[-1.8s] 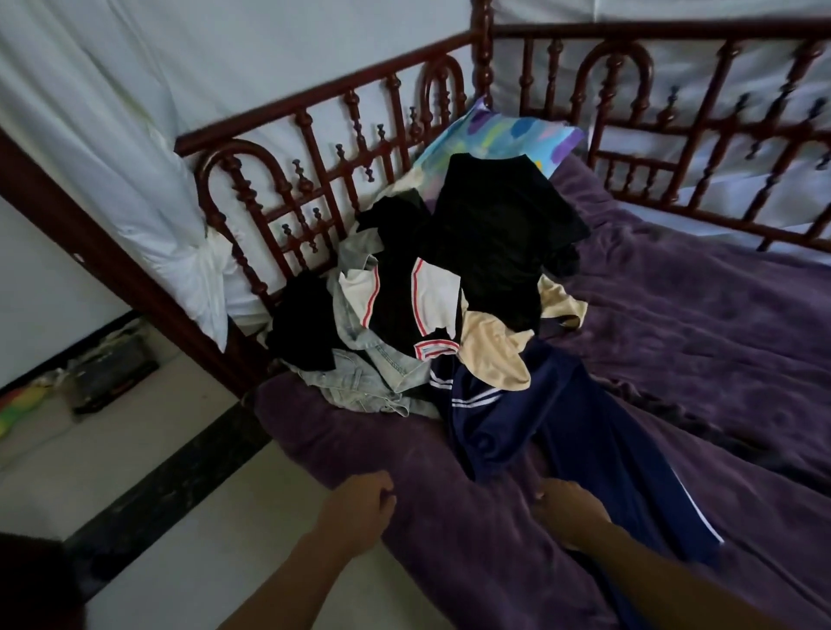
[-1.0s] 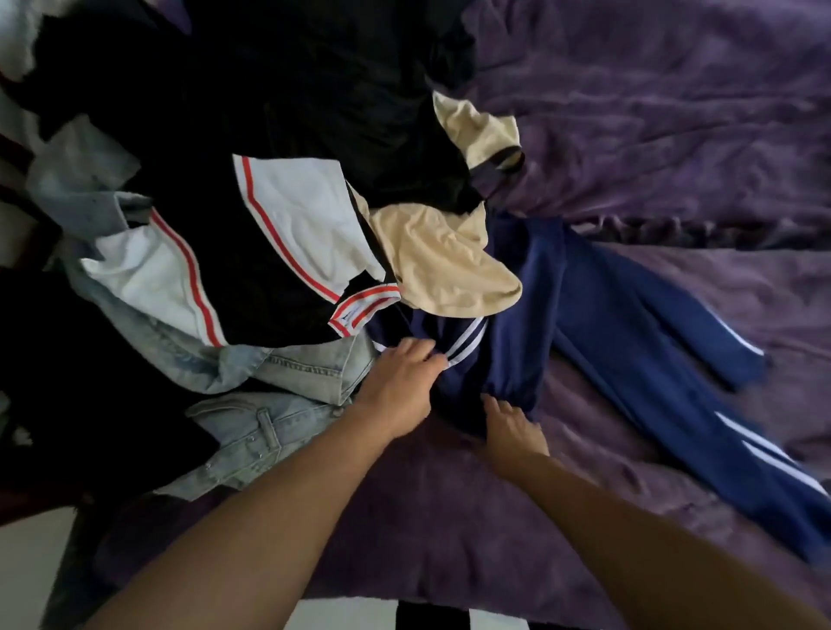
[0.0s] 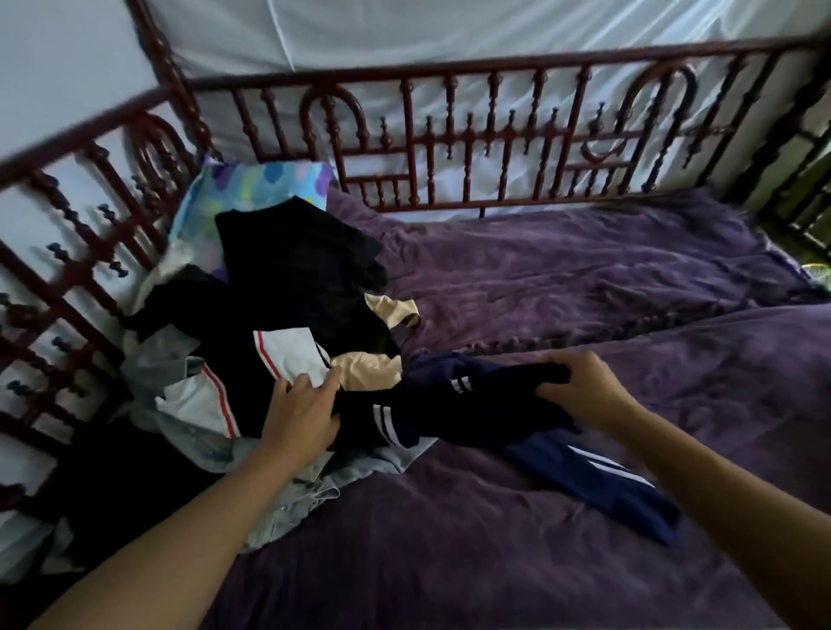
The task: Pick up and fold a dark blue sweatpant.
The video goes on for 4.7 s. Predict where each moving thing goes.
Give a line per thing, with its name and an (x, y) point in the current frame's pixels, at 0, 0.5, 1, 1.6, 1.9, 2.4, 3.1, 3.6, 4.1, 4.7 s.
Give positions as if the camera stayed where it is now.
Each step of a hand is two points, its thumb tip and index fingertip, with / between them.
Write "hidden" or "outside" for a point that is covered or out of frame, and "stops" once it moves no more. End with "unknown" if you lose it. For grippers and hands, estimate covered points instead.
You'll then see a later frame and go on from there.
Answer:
dark blue sweatpants with white stripes: (500, 416) (513, 404) (467, 438) (464, 486) (455, 449) (445, 358) (684, 448) (743, 449) (771, 462) (718, 437)
left hand: (343, 409)/(339, 369) (225, 219)/(267, 214) (292, 333)/(234, 314) (315, 321)/(288, 336) (320, 324)/(277, 316) outside (685, 260)/(688, 262) (790, 303)/(790, 303) (823, 354)/(818, 352) (601, 411)/(591, 405)
right hand: (538, 391)/(538, 384) (665, 161)/(655, 168) (600, 152)/(590, 166) (704, 250)/(723, 264) (750, 181)/(719, 203) (718, 241)/(639, 190) outside outside outside (759, 421)/(748, 418)

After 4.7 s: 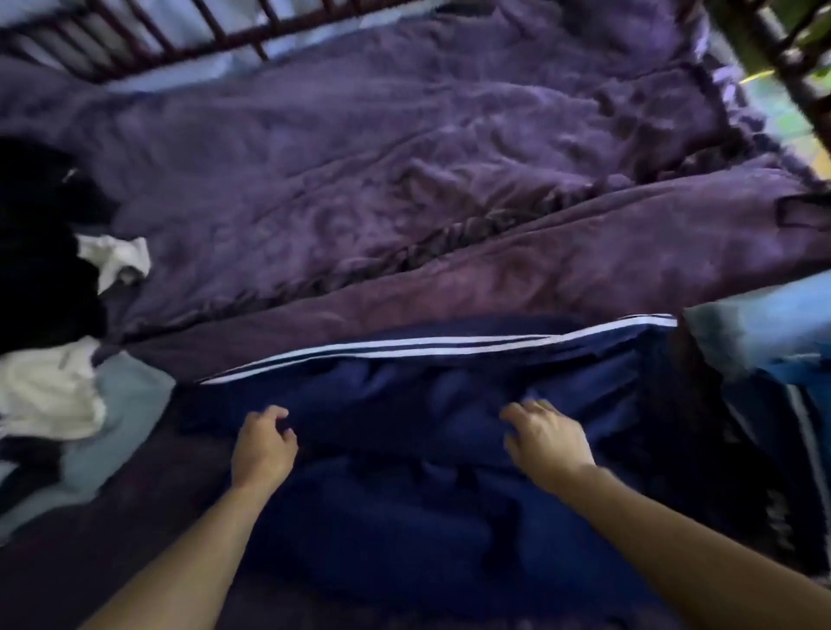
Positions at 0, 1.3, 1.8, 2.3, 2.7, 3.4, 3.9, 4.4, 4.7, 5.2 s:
dark blue sweatpants with white stripes: (441, 455) (350, 433) (362, 431) (382, 448) (369, 465) (380, 450) (318, 456) (306, 466) (348, 451) (348, 451)
left hand: (286, 429)/(285, 415) (134, 373)/(97, 386) (81, 368)/(70, 356) (244, 524)/(250, 514) (179, 601)/(179, 564) (143, 580)/(119, 560) (22, 542)/(9, 540) (11, 585)/(10, 573) (148, 571)/(156, 560) (376, 610)/(397, 574)
right hand: (508, 427)/(505, 413) (347, 309)/(360, 307) (328, 361)/(327, 332) (330, 495)/(336, 495) (303, 570)/(329, 519) (306, 601)/(300, 550) (263, 615)/(266, 559) (235, 623)/(235, 610) (306, 623)/(299, 595) (580, 615)/(580, 532)

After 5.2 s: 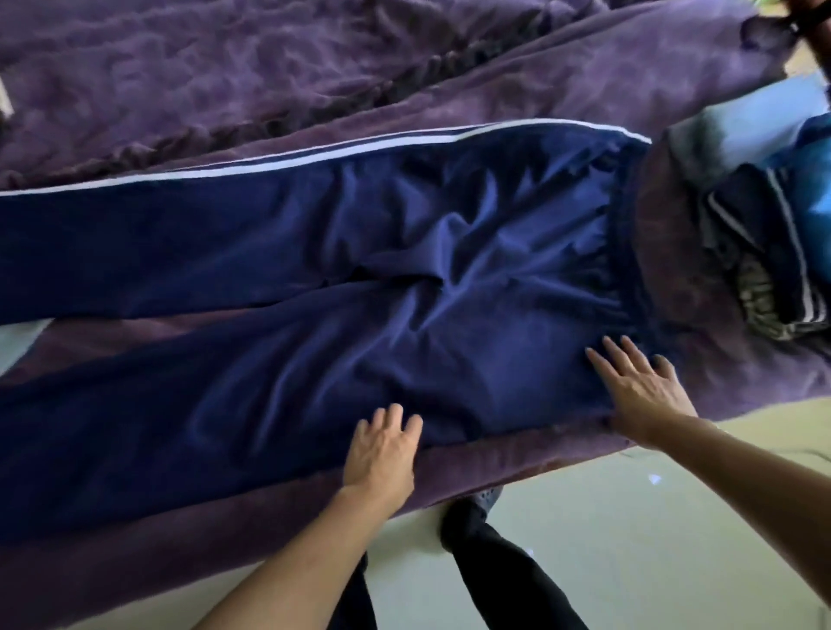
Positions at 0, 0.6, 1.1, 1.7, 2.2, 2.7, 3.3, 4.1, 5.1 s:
dark blue sweatpants with white stripes: (338, 305) (354, 296) (357, 244) (340, 254) (358, 263) (261, 230) (295, 241) (367, 217) (397, 213)
left hand: (398, 454)/(413, 417) (415, 423)/(404, 411) (306, 174)/(303, 171) (267, 225)/(254, 204) (46, 363)/(13, 329) outside outside (245, 205)/(228, 156) (421, 228)/(419, 221)
right hand: (597, 413)/(591, 340) (672, 332)/(678, 336) (605, 128)/(615, 136) (523, 132)/(532, 114) (256, 232)/(249, 213) (236, 141)/(250, 140) (163, 266)/(161, 234) (358, 225)/(370, 202) (578, 130)/(596, 127)

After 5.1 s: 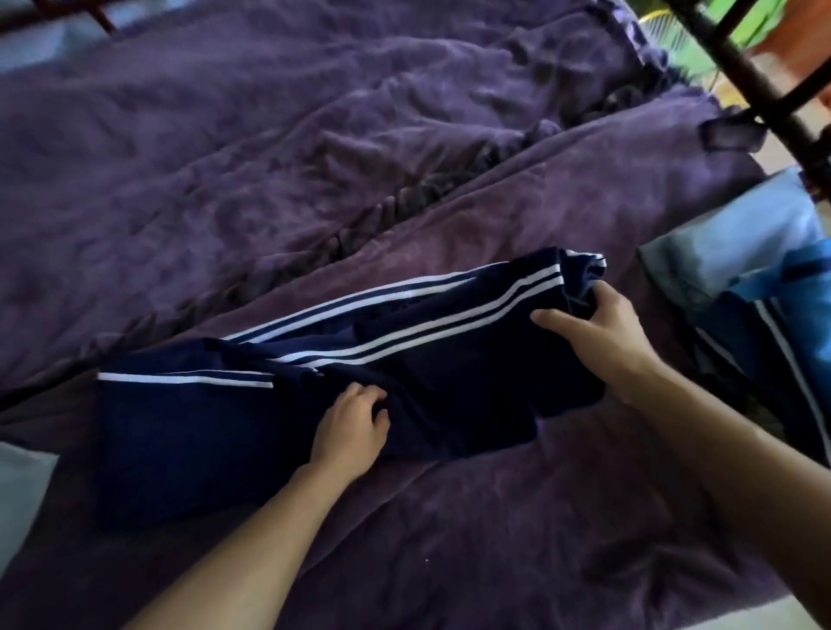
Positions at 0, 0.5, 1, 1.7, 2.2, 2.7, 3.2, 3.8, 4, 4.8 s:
dark blue sweatpants with white stripes: (364, 377) (265, 414) (266, 416) (51, 462) (135, 440) (213, 555) outside outside outside outside
left hand: (385, 406)/(385, 390) (263, 452)/(262, 427) (298, 448)/(313, 410) (39, 486)/(38, 472) (155, 434)/(126, 402) (204, 496)/(195, 453) (628, 540)/(585, 461) (802, 208)/(752, 168) (761, 148)/(720, 121) (716, 300)/(689, 282)
right hand: (532, 311)/(553, 297) (330, 417)/(337, 386) (400, 354)/(413, 350) (121, 438)/(115, 423) (228, 405)/(259, 362) (335, 463)/(358, 422) (819, 518)/outside outside outside (827, 205)/(822, 183)

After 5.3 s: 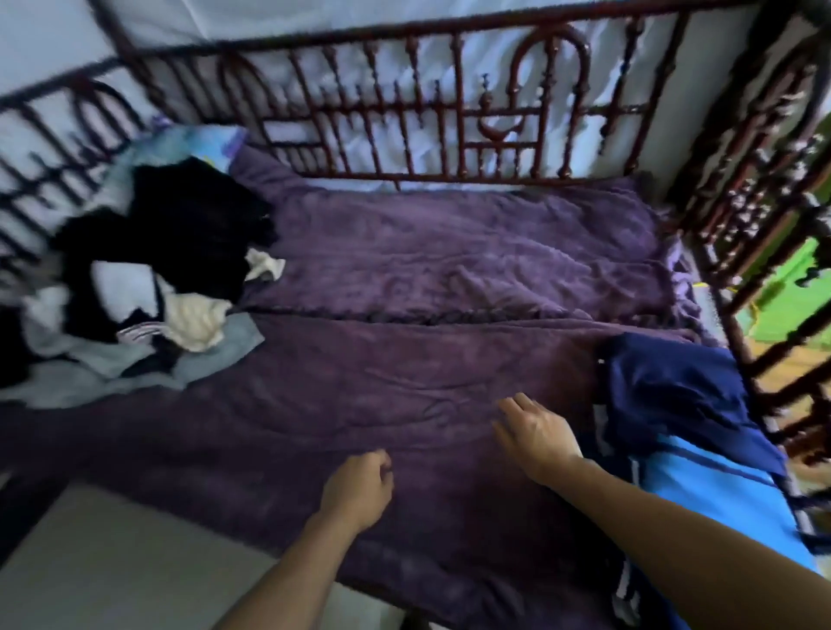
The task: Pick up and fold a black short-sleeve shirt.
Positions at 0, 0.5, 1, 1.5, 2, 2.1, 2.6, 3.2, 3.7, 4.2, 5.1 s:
black number 23 shirt with white short sleeves: (91, 299) (91, 299) (91, 299) (91, 299) (91, 299) (91, 292) (50, 274) outside outside outside (160, 361)
left hand: (390, 469)/(391, 464) (34, 536)/(48, 530) outside outside (90, 332)/(108, 326) (109, 331)/(130, 320) (57, 247)/(56, 248) outside outside outside (234, 228)/(236, 227)
right hand: (494, 416)/(498, 405) (178, 432)/(190, 412) (22, 397)/(39, 380) (56, 340)/(70, 338) (123, 337)/(139, 334) (125, 348)/(141, 342) (92, 314)/(132, 293) outside outside outside (255, 394)/(257, 404)

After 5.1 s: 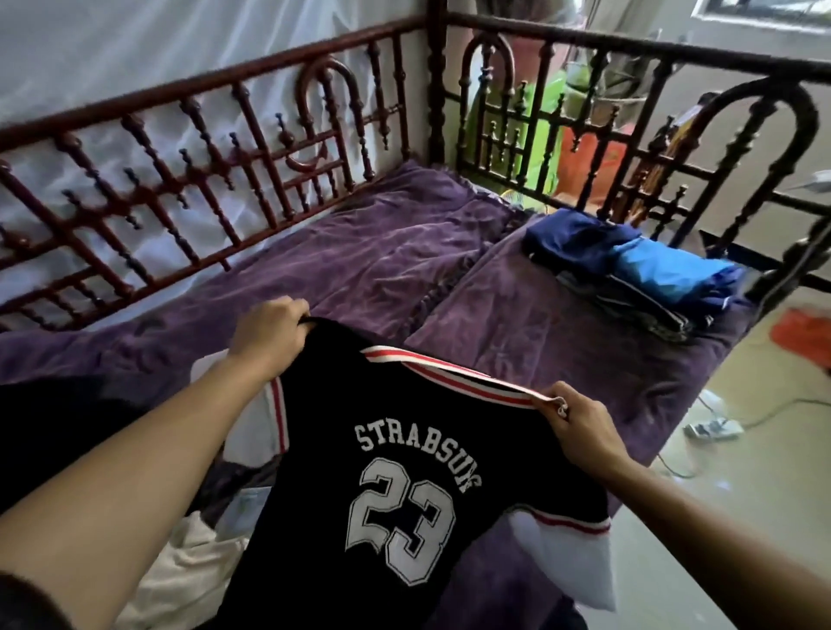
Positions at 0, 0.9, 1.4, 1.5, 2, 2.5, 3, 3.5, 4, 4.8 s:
black number 23 shirt with white short sleeves: (400, 520) (492, 407) (489, 425) (485, 420) (463, 404) (461, 406) (461, 408) (455, 412) (455, 400) (430, 380)
left hand: (309, 322)/(302, 323) (420, 364)/(413, 360) (355, 439)/(335, 434) (341, 426)/(333, 426) (363, 428)/(350, 420) (456, 519)/(430, 525) (414, 572)/(399, 584) (518, 531)/(502, 507) (456, 444)/(440, 443) (350, 436)/(331, 430)
right hand: (540, 401)/(547, 407) (554, 345)/(549, 335) (442, 346)/(447, 348) (435, 326)/(436, 327) (440, 338)/(441, 328) (555, 416)/(572, 409) (613, 398)/(615, 411) (601, 414)/(616, 422) (523, 315)/(516, 327) (446, 331)/(438, 318)

